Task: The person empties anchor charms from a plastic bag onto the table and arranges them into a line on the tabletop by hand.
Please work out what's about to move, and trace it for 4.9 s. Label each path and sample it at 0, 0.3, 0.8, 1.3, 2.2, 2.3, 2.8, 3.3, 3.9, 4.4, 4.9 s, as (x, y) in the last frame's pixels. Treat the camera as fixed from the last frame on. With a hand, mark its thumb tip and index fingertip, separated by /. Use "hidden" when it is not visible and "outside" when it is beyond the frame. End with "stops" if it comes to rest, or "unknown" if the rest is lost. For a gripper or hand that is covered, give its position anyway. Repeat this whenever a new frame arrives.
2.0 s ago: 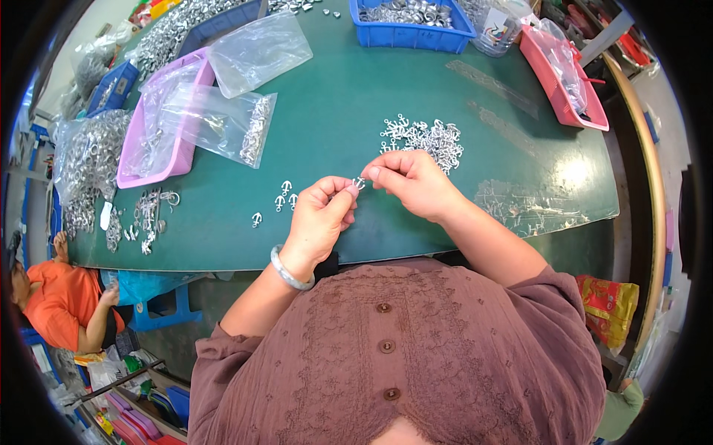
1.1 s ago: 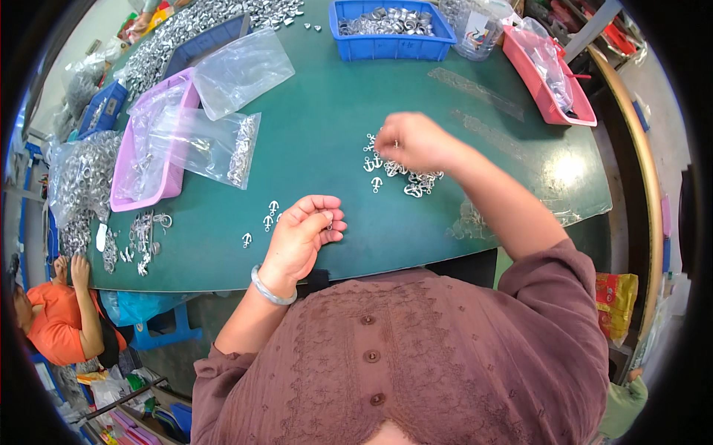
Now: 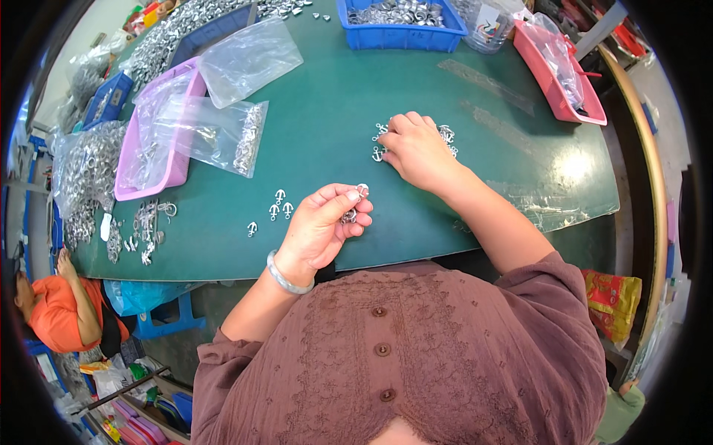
silver anchor charm: (362, 190) (357, 188) (349, 184) (346, 184) hidden hidden hidden hidden hidden hidden hidden
silver anchor charm: (378, 154) (378, 154) (374, 158) (370, 163) (364, 188) (365, 186) (360, 186) (376, 180) (371, 210) (331, 208) (331, 208)
left hand: (352, 188)/(361, 190) (348, 188)/(355, 186) (341, 184)/(345, 185) (342, 186)/(346, 176) (354, 186)/(366, 193) (355, 187)/(367, 194) (349, 185)/(365, 198) (341, 198)/(359, 177) (350, 202)/(364, 180) (324, 189)/(331, 175) (302, 191)/(309, 179)
right hand: (388, 150)/(389, 145) (386, 154)/(386, 147) (382, 157)/(381, 151) (381, 155)/(375, 159) (372, 183)/(365, 177) (373, 183)/(368, 181) (367, 188)/(365, 190) (383, 179)/(386, 183) (381, 206)/(383, 205) (404, 154)/(405, 152) (393, 148)/(392, 145)

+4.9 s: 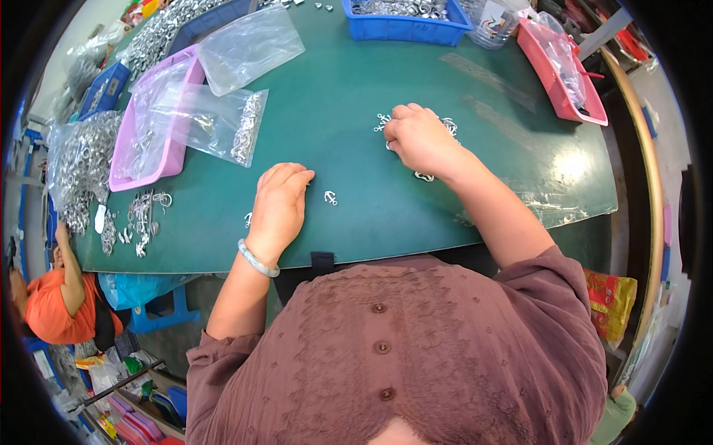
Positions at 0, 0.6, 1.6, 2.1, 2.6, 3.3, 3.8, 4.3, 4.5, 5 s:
silver anchor charm: (331, 198) hidden (356, 173) (350, 183) hidden hidden hidden hidden hidden hidden
silver anchor charm: hidden hidden hidden (393, 156) (379, 171) (385, 185) (426, 222) stops
silver anchor charm: hidden hidden hidden (392, 156) (378, 171) (382, 185) (393, 185) (402, 186) (406, 187) (399, 180)
silver anchor charm: hidden hidden hidden hidden hidden hidden hidden (421, 176) (416, 175) (404, 173)
left hand: (302, 181)/(309, 169) (319, 193)/(318, 179) (347, 170)/(355, 172) (345, 174)/(345, 179) (374, 170)/(372, 176) (374, 179)/(375, 187) (383, 182)/(387, 179) (398, 189)/(395, 176) (407, 186)/(396, 191) (392, 159)/(397, 163)
right hand: (395, 140)/(394, 136) (381, 156)/(382, 151) (407, 157)/(404, 149) (399, 158)/(396, 150) (391, 177)/(388, 162) (395, 181)/(386, 172) (400, 178)/(393, 173) (429, 175)/(423, 167) (421, 185)/(418, 176) (407, 178)/(406, 181)

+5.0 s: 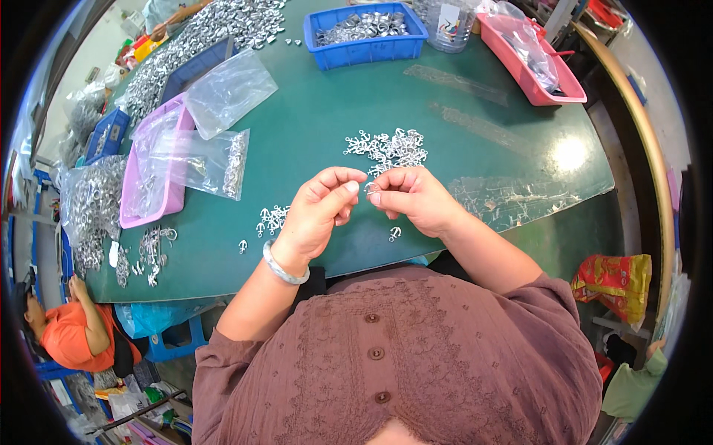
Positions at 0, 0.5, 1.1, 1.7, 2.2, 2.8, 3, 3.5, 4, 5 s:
silver anchor charm: (394, 234) (394, 234) (394, 234) (394, 234) (394, 233) (361, 125) hidden hidden hidden hidden
silver anchor charm: (368, 196) (357, 190) hidden hidden (344, 216) hidden hidden hidden hidden hidden
silver anchor charm: (369, 189) (371, 193) (364, 184) (356, 187) (353, 207) hidden hidden hidden hidden hidden
left hand: (354, 178)/(360, 181) (349, 182)/(352, 184) (358, 188)/(357, 186) (351, 186)/(357, 181) (344, 197)/(355, 187) (327, 214)/(335, 202) (298, 206)/(307, 192) (291, 211)/(296, 199) unknown
right hand: (372, 193)/(372, 196) (375, 190)/(366, 185) (374, 181)/(367, 181) (380, 192)/(378, 183) (405, 230)/(400, 223) (372, 125)/(372, 120) (369, 24)/(378, 19) (363, 148)/(356, 137) (360, 147)/(354, 141) (360, 151)/(358, 144)

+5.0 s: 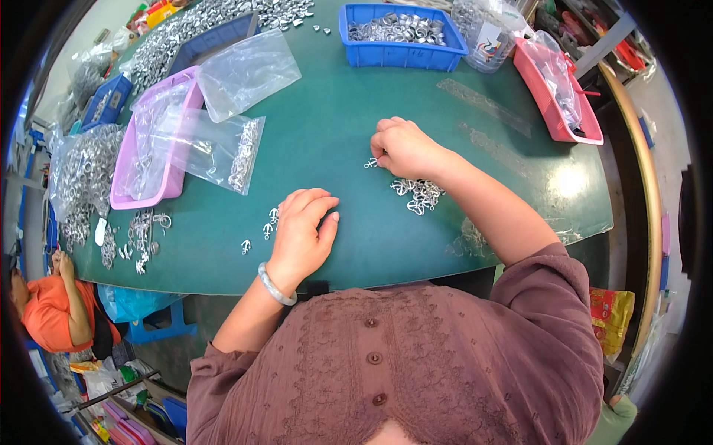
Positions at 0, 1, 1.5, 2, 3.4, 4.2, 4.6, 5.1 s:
silver anchor charm: (371, 164) (354, 200) (352, 202) (337, 202) (345, 198) (352, 212) hidden hidden
silver anchor charm: hidden (386, 156) (386, 156) (375, 166) (343, 190) (352, 201) stops
silver anchor charm: hidden hidden hidden hidden (374, 191) (379, 199) (377, 207) (371, 206)
left hand: (331, 212)/(333, 199) (351, 200)/(359, 191) (349, 203)/(356, 189) (346, 199)/(350, 191) (337, 180)/(343, 182) (349, 196)/(363, 191) (346, 193)/(358, 188) (349, 198)/(356, 192)
right hand: (380, 159)/(379, 152) (387, 152)/(390, 143) (392, 154)/(393, 143) (381, 165)/(383, 162) (382, 178)/(382, 179) (384, 193)/(377, 184) (379, 202)/(375, 192) (378, 200)/(369, 179)

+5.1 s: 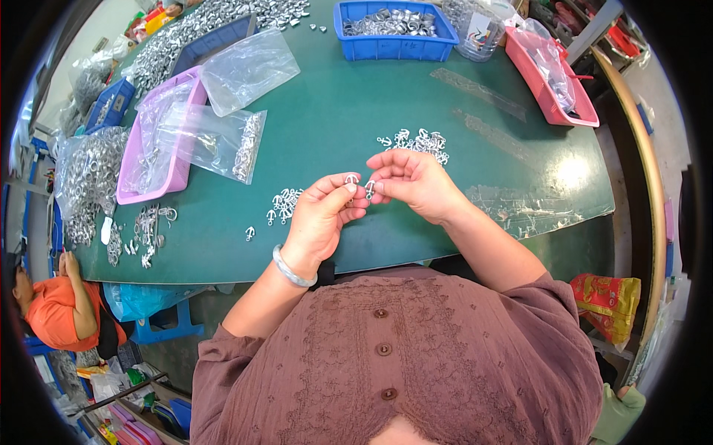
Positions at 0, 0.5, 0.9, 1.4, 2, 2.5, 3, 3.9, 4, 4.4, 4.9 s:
silver anchor charm: (371, 188) (359, 191) (352, 198) (345, 201) hidden hidden hidden hidden hidden hidden hidden
silver anchor charm: hidden hidden (383, 148) (378, 149) (364, 175) (359, 182) hidden hidden hidden hidden hidden
silver anchor charm: hidden hidden hidden hidden hidden hidden (372, 171) (364, 189) (364, 189) (357, 189) hidden
left hand: (349, 181)/(357, 175) (359, 188)/(360, 187) (352, 186)/(359, 179) (349, 176)/(354, 173) (361, 174)/(362, 179) (358, 181)/(359, 176) (360, 174)/(363, 172) (358, 181)/(357, 184) (357, 182)/(356, 185) (355, 182)/(360, 174) (362, 180)/(373, 187)
right hand: (378, 181)/(369, 163) (380, 164)/(376, 155) (393, 137)/(389, 134) (382, 140)/(383, 137) (394, 153)/(393, 147) (399, 155)/(394, 151) (375, 161)/(374, 164) (402, 170)/(402, 167) (401, 173)/(402, 170) (392, 172)/(392, 172) (385, 179)/(381, 177)

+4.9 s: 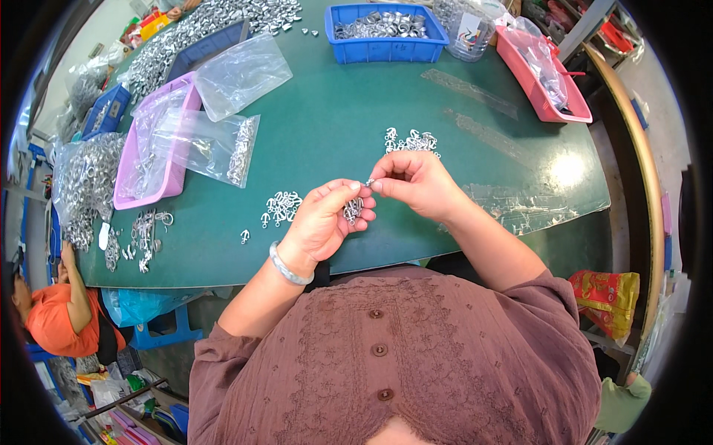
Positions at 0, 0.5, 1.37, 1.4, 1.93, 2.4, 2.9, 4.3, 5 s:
tangled silver anchor charms: hidden hidden hidden hidden (392, 137) (392, 137) (380, 161) (371, 184) (375, 198)
left hand: (353, 181)/(365, 188) (359, 183)/(362, 186) (334, 167)/(360, 169) (333, 167)/(360, 168) (351, 184)/(355, 174) (342, 188)/(348, 178) (345, 181)/(351, 175) (368, 184)/(368, 185) (371, 190)/(371, 195)
right hand: (377, 180)/(372, 178) (377, 183)/(374, 184) (381, 167)/(378, 172) (382, 166)/(380, 171) (397, 19)/(394, 27) (397, 133)/(390, 125) (392, 150)/(383, 150) (379, 175)/(377, 181) (375, 184)/(370, 180)

